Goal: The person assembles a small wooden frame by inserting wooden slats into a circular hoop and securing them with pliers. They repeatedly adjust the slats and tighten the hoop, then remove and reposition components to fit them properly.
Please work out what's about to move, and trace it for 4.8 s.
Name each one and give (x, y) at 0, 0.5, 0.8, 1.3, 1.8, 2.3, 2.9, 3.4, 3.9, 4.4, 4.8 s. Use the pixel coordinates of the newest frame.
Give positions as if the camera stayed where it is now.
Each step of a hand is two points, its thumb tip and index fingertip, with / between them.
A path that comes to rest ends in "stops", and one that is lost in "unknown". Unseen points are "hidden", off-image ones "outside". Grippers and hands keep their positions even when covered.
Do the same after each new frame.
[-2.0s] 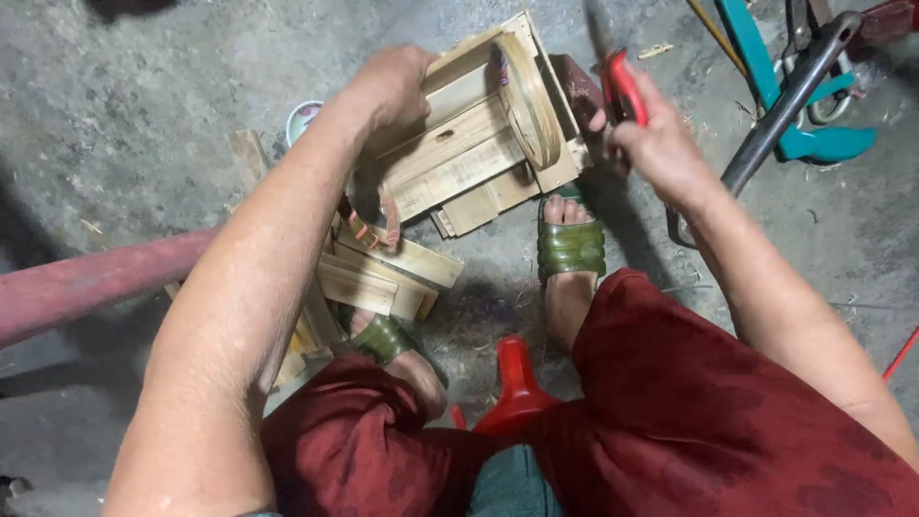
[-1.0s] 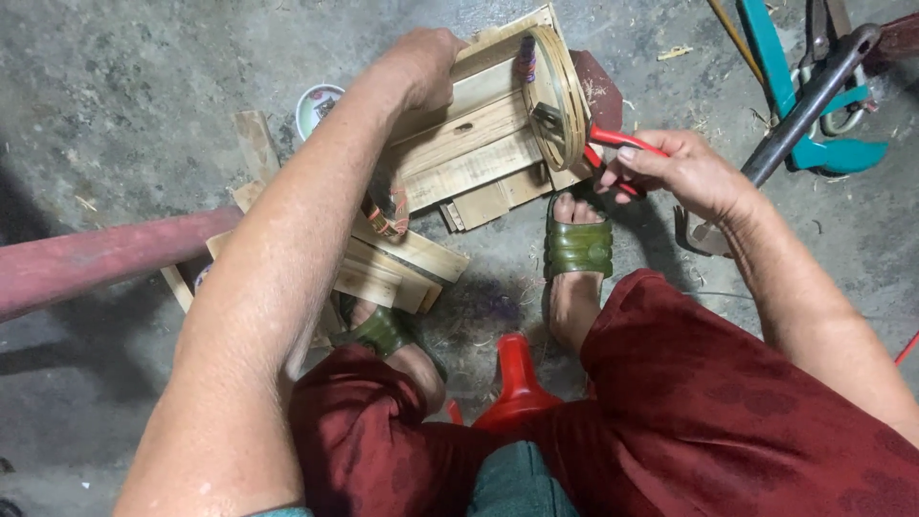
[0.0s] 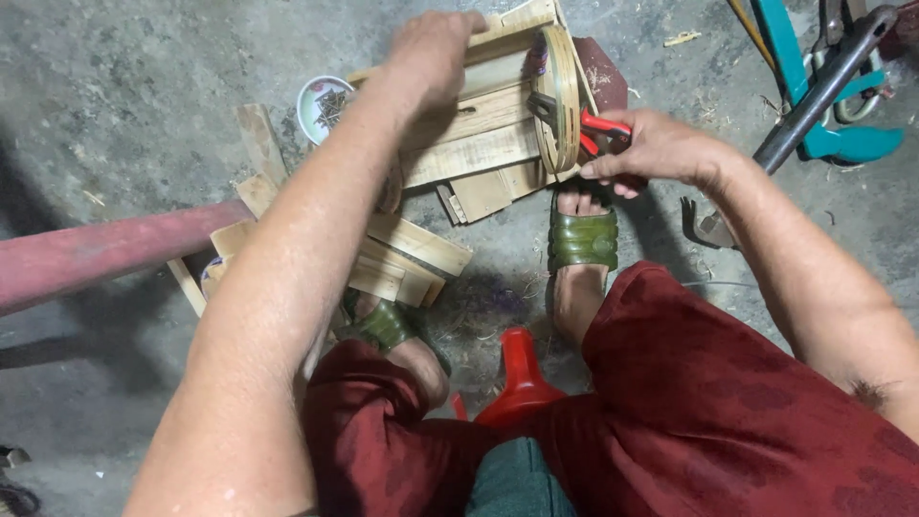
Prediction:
wooden slat frame with bamboo hoops: (471, 112) (452, 105) (450, 109) (453, 109) (455, 101) (450, 94) (454, 90) (448, 87) (439, 74) (446, 75) (453, 72)
red-handled pliers: (586, 126) (587, 124) (592, 125) (596, 127) (602, 124) (573, 111) (588, 111) (588, 111) (591, 114) (638, 110) (670, 110)
left hand: (438, 71)/(486, 26) (537, 184)/(511, 86) (529, 153)/(516, 85) (532, 152)/(521, 90) (498, 142)/(522, 88) (498, 136)/(533, 87) (499, 136)/(529, 87) (504, 135)/(544, 101) (502, 129)/(537, 95) (471, 130)/(542, 87) (479, 131)/(532, 83)
right hand: (592, 176)/(586, 159) (591, 168)/(588, 159) (595, 167)/(593, 140) (603, 163)/(599, 143) (608, 158)/(606, 160) (602, 150)/(601, 95) (601, 141)/(621, 63) (604, 135)/(619, 102) (604, 130)/(615, 85) (645, 143)/(651, 127) (675, 144)/(686, 117)

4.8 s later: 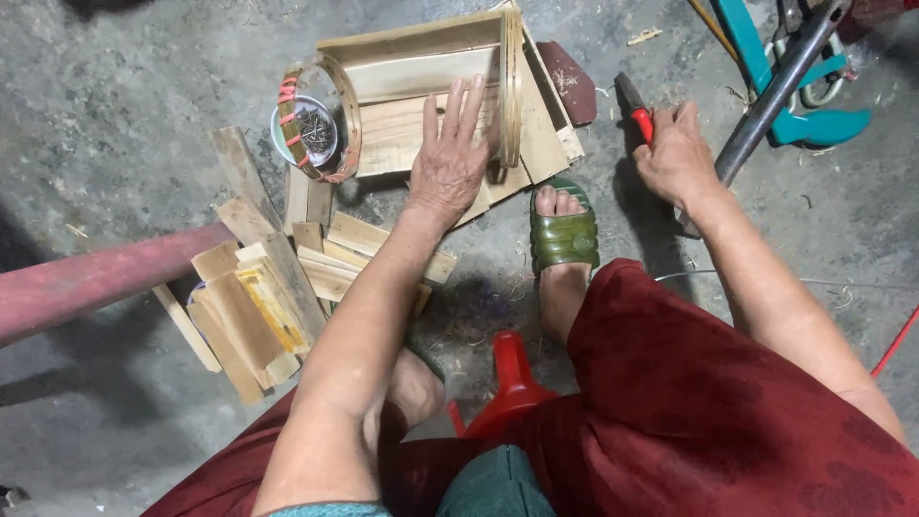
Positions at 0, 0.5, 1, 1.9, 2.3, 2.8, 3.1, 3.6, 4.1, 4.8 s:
wooden slat frame with bamboo hoops: (416, 98) (413, 96) (410, 110) (420, 117) (420, 117) (420, 117) (420, 117) (429, 111) (442, 110) (440, 109)
red-handled pliers: (640, 118) (649, 125) (676, 120) (693, 157) (699, 130) (576, 161) (565, 159) (556, 164) (560, 164) (565, 161)
left hand: (455, 148)/(502, 100) (460, 147)/(504, 101) (466, 187)/(473, 122) (620, 76)/(621, 76) (221, 55)/(227, 64) (222, 193)/(215, 191) (480, 189)/(473, 154) (532, 190)/(498, 105) (509, 169)/(509, 110) (510, 166)/(509, 105)
right hand: (647, 150)/(656, 123) (658, 155)/(656, 151) (672, 156)/(662, 149) (684, 163)/(680, 163) (679, 154)/(682, 145) (592, 196)/(587, 171) (590, 191)/(583, 173) (584, 196)/(582, 167) (592, 203)/(574, 146) (593, 202)/(576, 143)

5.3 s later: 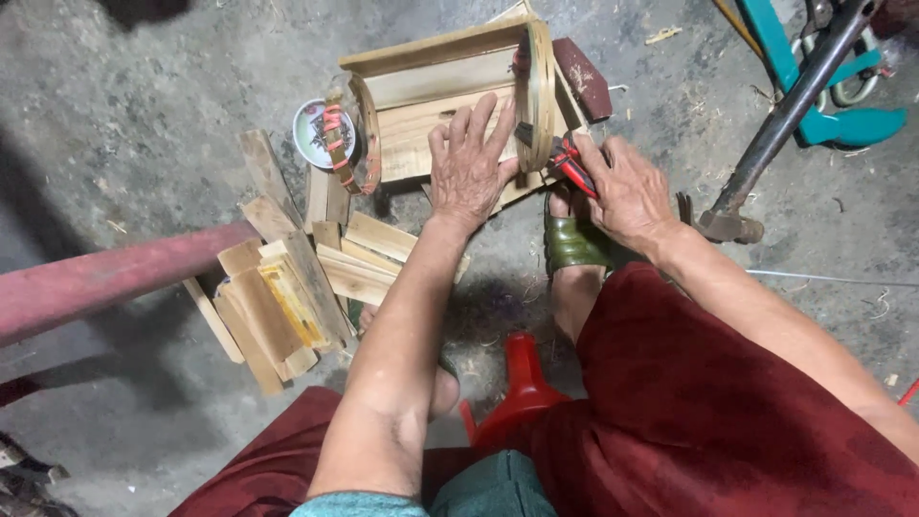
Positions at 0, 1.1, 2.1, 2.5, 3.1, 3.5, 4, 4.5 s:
wooden slat frame with bamboo hoops: (438, 106) (425, 118) (431, 120) stops
red-handled pliers: (564, 157) (553, 163) (559, 158) (562, 159) (559, 156) (565, 160) (570, 164) (611, 135)
left hand: (519, 158)/(513, 101) (541, 180)/(530, 181) (535, 177)/(523, 176) (533, 171)/(520, 171) (537, 171)/(516, 177) (537, 172)/(519, 176) (550, 173)/(522, 189) (545, 197)/(527, 178)
right hand: (591, 193)/(576, 135) (581, 187)/(563, 132) (595, 197)/(576, 141) (596, 154)/(570, 124) (582, 177)/(573, 129) (595, 204)/(576, 145) (604, 204)/(586, 154) (622, 198)/(614, 132)

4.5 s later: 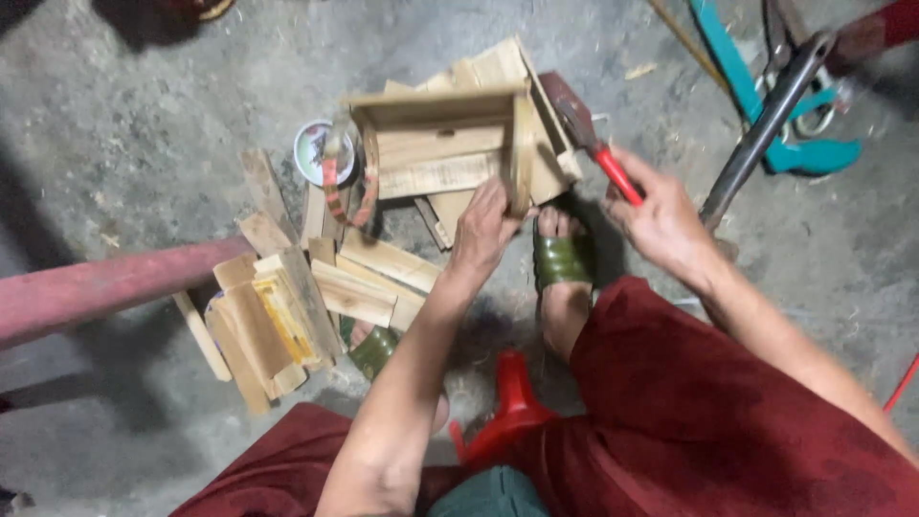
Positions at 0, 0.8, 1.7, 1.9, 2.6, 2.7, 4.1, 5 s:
wooden slat frame with bamboo hoops: (434, 141) (443, 134) (443, 134) (443, 134) (455, 130) (454, 133) (496, 173) (481, 158)
red-handled pliers: (603, 155) (572, 215) (643, 159) (631, 169) (647, 142) (645, 147) (644, 157) (641, 155)
left hand: (541, 212)/(524, 194) (520, 209)/(517, 199) (313, 156)/(314, 157) (329, 174)/(329, 182) (436, 114)/(435, 63) (424, 118)/(440, 91) (477, 175)/(471, 139) (468, 167)/(457, 141)
right hand: (613, 215)/(606, 153) (597, 251)/(572, 191) (647, 209)/(643, 156) (636, 213)/(628, 169) (650, 181)/(659, 134) (648, 188)/(657, 141) (538, 154)/(570, 87) (637, 205)/(670, 163)

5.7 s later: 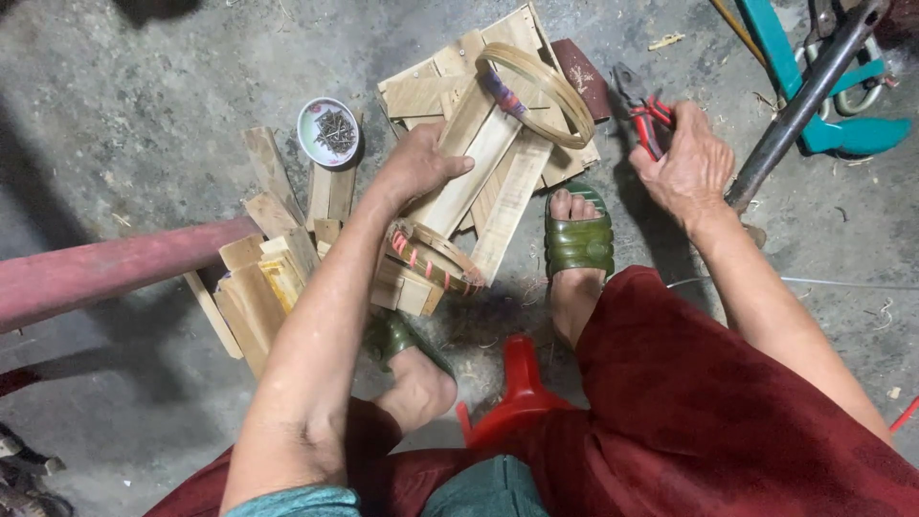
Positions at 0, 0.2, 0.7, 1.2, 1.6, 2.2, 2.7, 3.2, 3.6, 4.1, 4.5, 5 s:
wooden slat frame with bamboo hoops: (481, 165) (483, 172) (483, 182) (486, 185) (483, 190) (499, 199) (484, 198) (472, 204) (473, 206) (469, 212) (467, 214) (481, 245)
red-handled pliers: (640, 113) (598, 113) (573, 118) (574, 120) (572, 125) (587, 136) (626, 104) (562, 131) (562, 134) (564, 141) (569, 133) (588, 169)
left hand: (467, 166)/(462, 152) (467, 179)/(472, 154) (472, 190)/(480, 167) (476, 198)/(489, 173) (472, 206)/(490, 183) (488, 215)/(499, 194) (477, 217)/(492, 195) (470, 224)/(484, 205) (476, 221)/(473, 201) (479, 228)/(477, 205) (481, 230)/(478, 203) (506, 203)/(506, 158)
right hand: (647, 150)/(669, 116) (613, 135)/(617, 88) (600, 137)/(613, 144) (608, 140)/(609, 130) (598, 141)/(589, 118) (584, 149)/(593, 122) (617, 150)/(620, 139) (610, 130)/(587, 130) (612, 120)/(588, 130) (610, 163)/(596, 90) (616, 168)/(623, 132) (623, 167)/(631, 149)

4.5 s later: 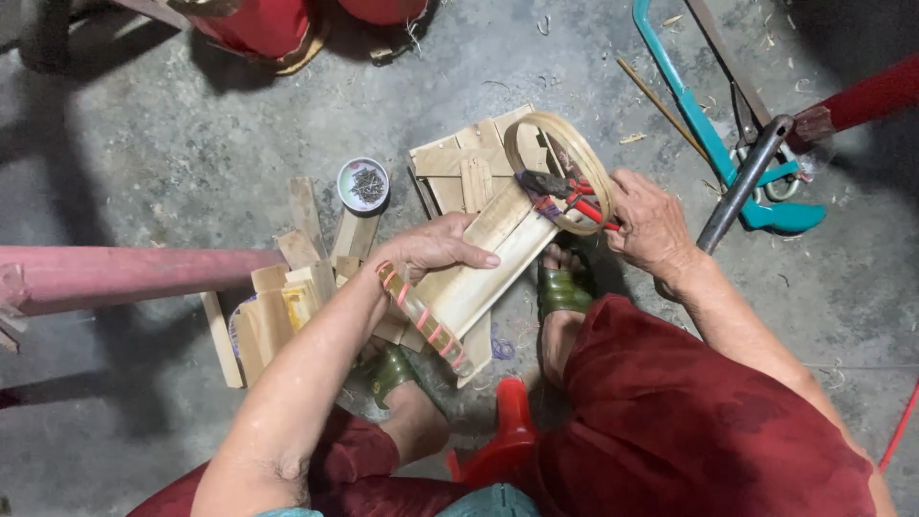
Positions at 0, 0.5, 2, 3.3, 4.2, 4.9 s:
wooden slat frame with bamboo hoops: (485, 251) (499, 268) (545, 318) (526, 274) (508, 266) (514, 291)
red-handled pliers: (569, 195) (586, 198) (644, 222) (626, 210) (642, 200) (634, 209)
left hand: (497, 264)/(494, 246) (522, 236)/(522, 206) (595, 240)/(582, 177) (572, 200)/(564, 198) (545, 193)/(541, 185) (556, 216)/(565, 214)
right hand: (604, 230)/(609, 201) (611, 213)/(616, 203) (709, 258)/(703, 209) (674, 208)/(659, 175) (656, 225)/(649, 203) (672, 211)/(670, 169)

